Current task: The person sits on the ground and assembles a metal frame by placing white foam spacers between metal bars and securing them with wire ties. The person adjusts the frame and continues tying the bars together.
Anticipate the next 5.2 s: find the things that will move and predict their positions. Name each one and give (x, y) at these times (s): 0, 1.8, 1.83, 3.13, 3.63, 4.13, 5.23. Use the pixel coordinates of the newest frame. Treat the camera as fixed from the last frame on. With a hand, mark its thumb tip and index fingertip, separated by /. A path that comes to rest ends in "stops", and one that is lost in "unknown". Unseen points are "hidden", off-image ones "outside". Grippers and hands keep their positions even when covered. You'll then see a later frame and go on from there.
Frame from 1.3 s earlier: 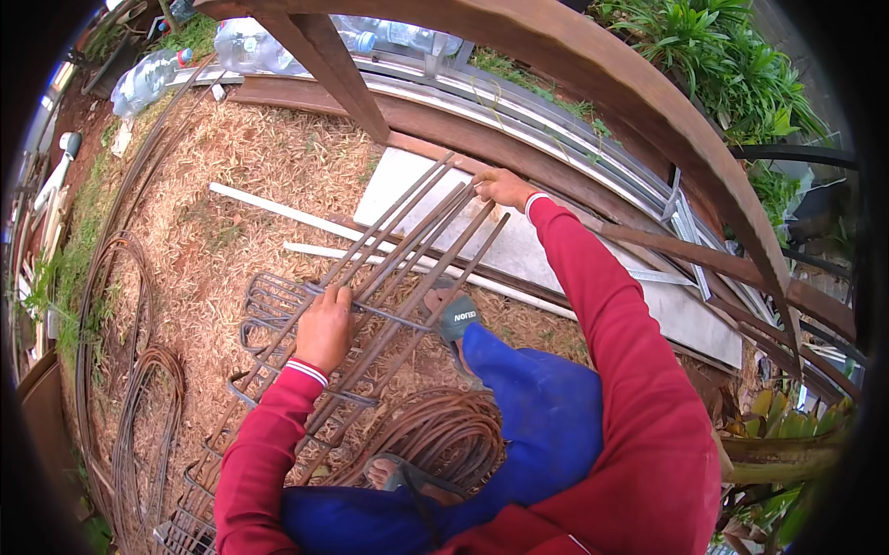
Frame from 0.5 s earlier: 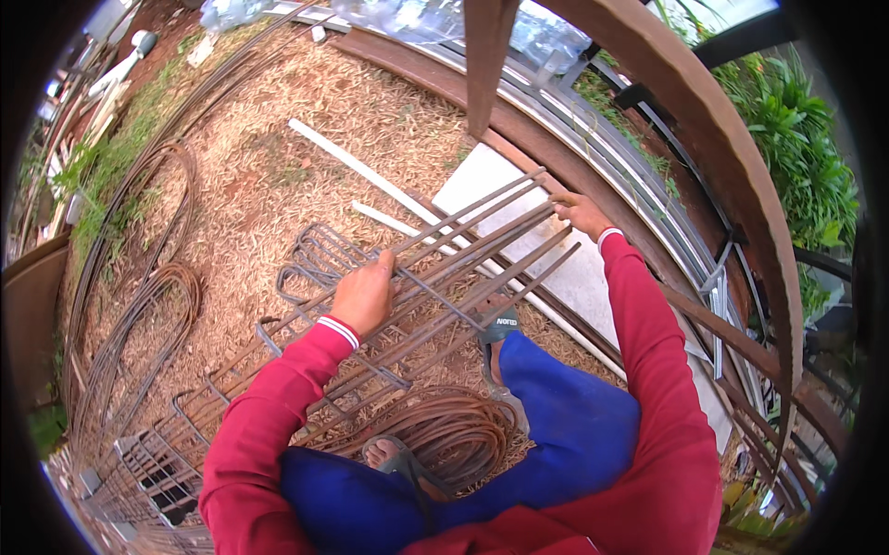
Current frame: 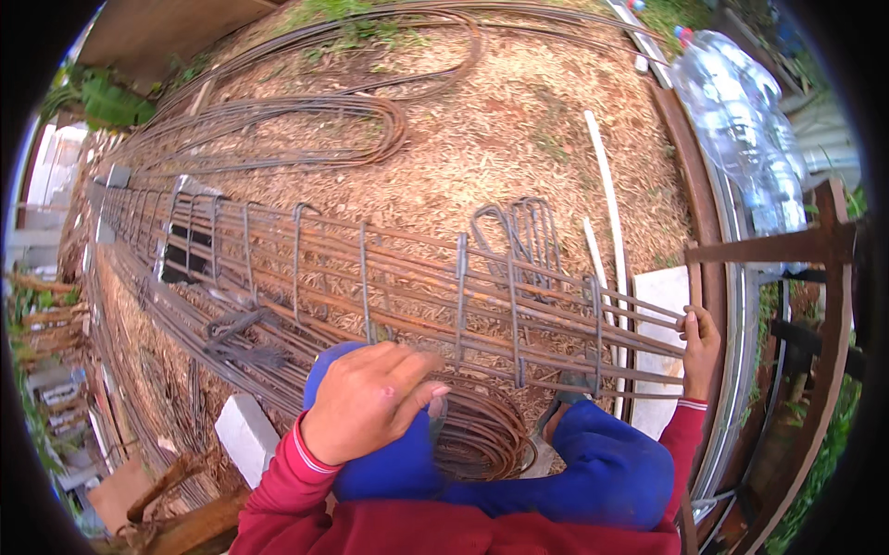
rusty rebar cage frame: (403, 289) (325, 248) (325, 248) (325, 248) (325, 248) (418, 276) (469, 288)
white foam block: (247, 436) (230, 437) (225, 438) (647, 436) (682, 411) (629, 418) (565, 463)
left hand: (441, 389)/(431, 364) (233, 444)/(232, 463) (233, 443)/(223, 459) (726, 170)/(710, 162) (528, 398)/(534, 407) (484, 314)/(495, 303) (452, 266)/(480, 243)
right hand: (690, 315)/(683, 313) (405, 338)/(396, 328) (391, 343)/(379, 332) (645, 459)/(713, 428) (685, 431)/(732, 401) (632, 459)/(713, 413) (548, 517)/(613, 479)

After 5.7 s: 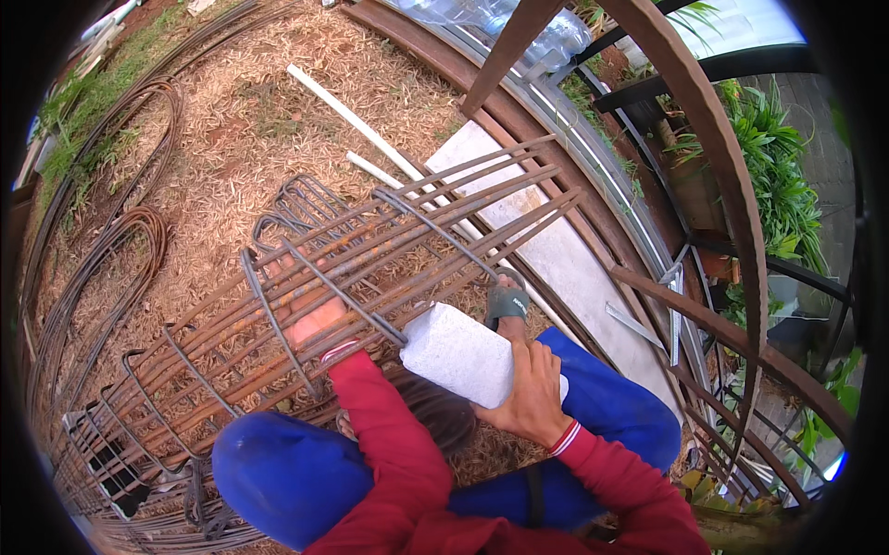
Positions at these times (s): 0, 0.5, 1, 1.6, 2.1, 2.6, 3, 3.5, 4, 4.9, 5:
rusty rebar cage frame: (326, 291) (325, 296) (324, 293) (316, 300) (314, 304) (315, 303) (299, 304) (294, 315) (310, 315) stops
white foam block: (469, 357) (470, 342) (426, 265) (407, 261) stops
left hand: (267, 293)/(272, 258) (269, 297)/(267, 260) (265, 298)/(268, 260) (273, 304)/(271, 267) (274, 303)/(275, 267) (295, 303)/(302, 273) (317, 327)/(323, 309) (400, 329)/(409, 322) (405, 334)/(405, 343) (491, 362)/(492, 361) (451, 377)/(446, 370)
right hand: (483, 402)/(513, 342) (477, 383)/(505, 323) (427, 321)/(476, 269) (418, 327)/(452, 271) (416, 341)/(459, 283) (526, 293)/(521, 278) (441, 174)/(440, 168) (432, 185)/(443, 180) (498, 272)/(500, 259) (461, 271)/(469, 254) (469, 255)/(473, 240)

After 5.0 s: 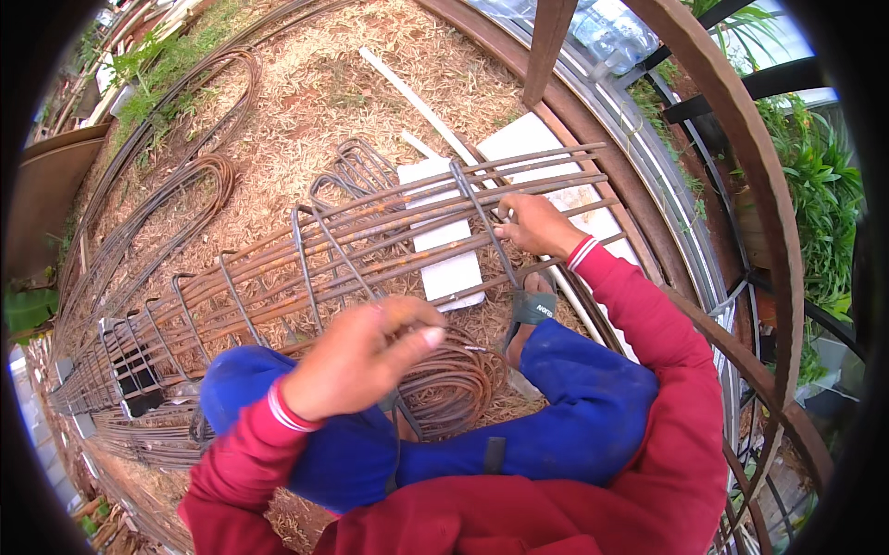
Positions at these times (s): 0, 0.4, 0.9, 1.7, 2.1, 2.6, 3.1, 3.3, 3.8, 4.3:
rusty rebar cage frame: (333, 264) (326, 270) (327, 274) (333, 281) (231, 300) (347, 261) (364, 252) (363, 252) (363, 251) (365, 261)
left hand: (432, 330)/(434, 327) (321, 212)/(318, 201) (314, 212)/(310, 202) (371, 206)/(365, 201) (377, 202)/(363, 199) (363, 201)/(349, 203) (359, 203)/(345, 205) (357, 204)/(345, 205) (354, 206)/(343, 206) (407, 243)/(397, 226)
right hand: (500, 235)/(509, 223) (517, 205)/(515, 186) (517, 217)/(522, 208) (529, 249)/(530, 237) (523, 225)/(528, 221) (513, 216)/(511, 197) (582, 180)/(602, 165) (587, 195)/(592, 174) (589, 199)/(595, 179) (599, 176)/(594, 182)

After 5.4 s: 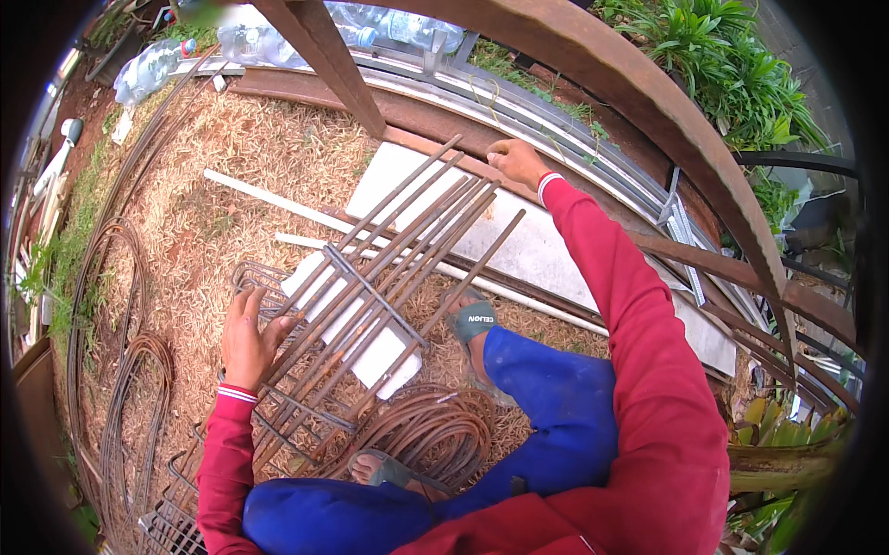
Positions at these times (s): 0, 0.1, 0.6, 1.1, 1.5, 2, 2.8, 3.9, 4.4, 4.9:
left hand: (278, 317)/(263, 297) (273, 322)/(259, 306) (265, 334)/(261, 337) (264, 335)/(261, 337) (265, 334)/(261, 335) (264, 335)/(260, 332) (258, 530)/(265, 526) (229, 510)/(238, 509) (217, 501)/(225, 503) (188, 498)/(183, 493)
right hand: (488, 158)/(487, 156) (491, 165)/(490, 164) (516, 185)/(519, 195) (515, 202)/(507, 215) (515, 200)/(509, 208) (517, 197)/(513, 204) (524, 209)/(505, 218) (519, 207)/(501, 215) (521, 202)/(513, 211) (447, 153)/(443, 142)

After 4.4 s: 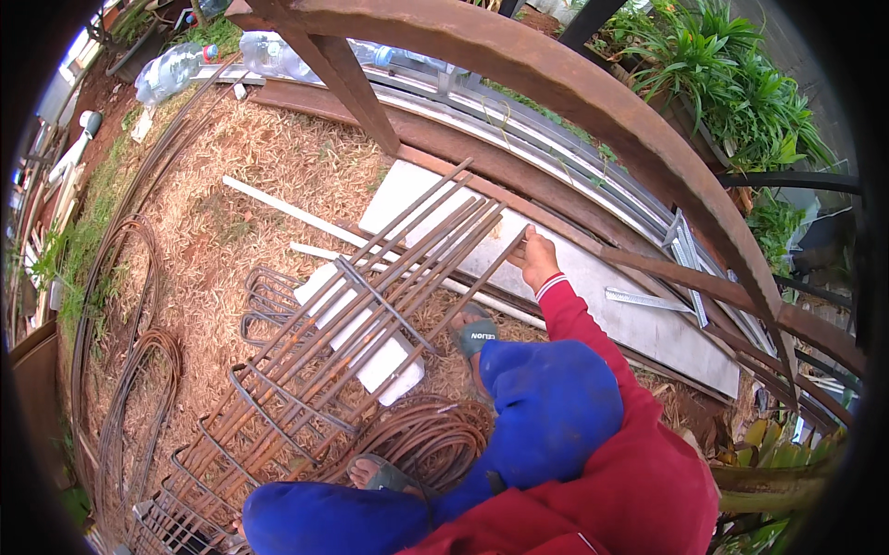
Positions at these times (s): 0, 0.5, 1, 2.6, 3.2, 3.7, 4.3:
left hand: (214, 496)/(223, 499) (186, 489)/(182, 484) (221, 402)/(223, 405) (231, 418)/(230, 414) (233, 407)/(234, 409) (235, 408)/(235, 412) (235, 404)/(233, 402)
right hand: (528, 222)/(520, 231) (458, 174)/(454, 163) (444, 168)/(453, 168) (440, 225)/(441, 218) (412, 240)/(408, 225) stops

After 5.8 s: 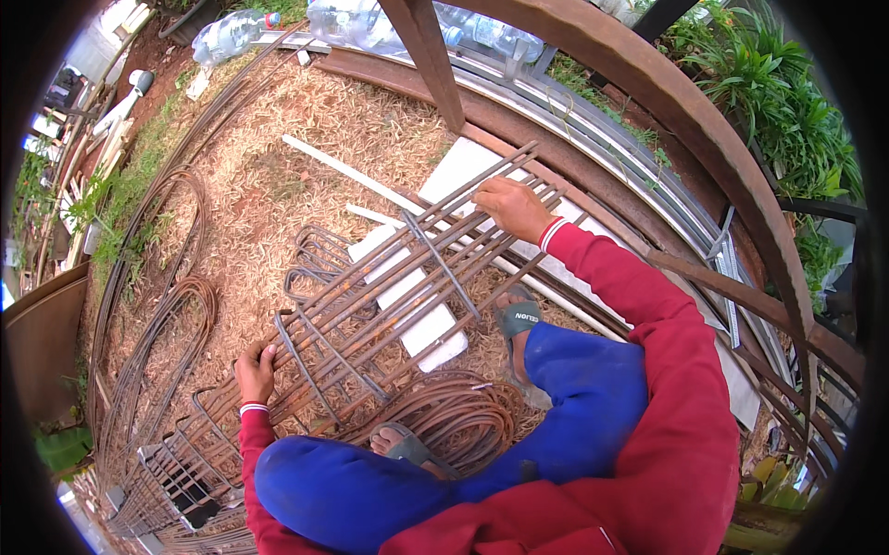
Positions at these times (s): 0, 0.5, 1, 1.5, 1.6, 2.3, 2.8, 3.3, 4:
left hand: (269, 347)/(269, 347) (265, 367)/(258, 363) (266, 367)/(258, 366) (270, 361)/(262, 360) (270, 361)/(262, 361) (273, 356)/(267, 355) (284, 354)/(276, 353) stops
right hand: (480, 211)/(478, 206) (458, 224)/(461, 223) (461, 232)/(466, 224) (464, 225)/(467, 218) (464, 223)/(467, 217) (469, 222)/(474, 212) (482, 218)/(484, 209) (481, 234)/(481, 221) (479, 236)/(478, 220)

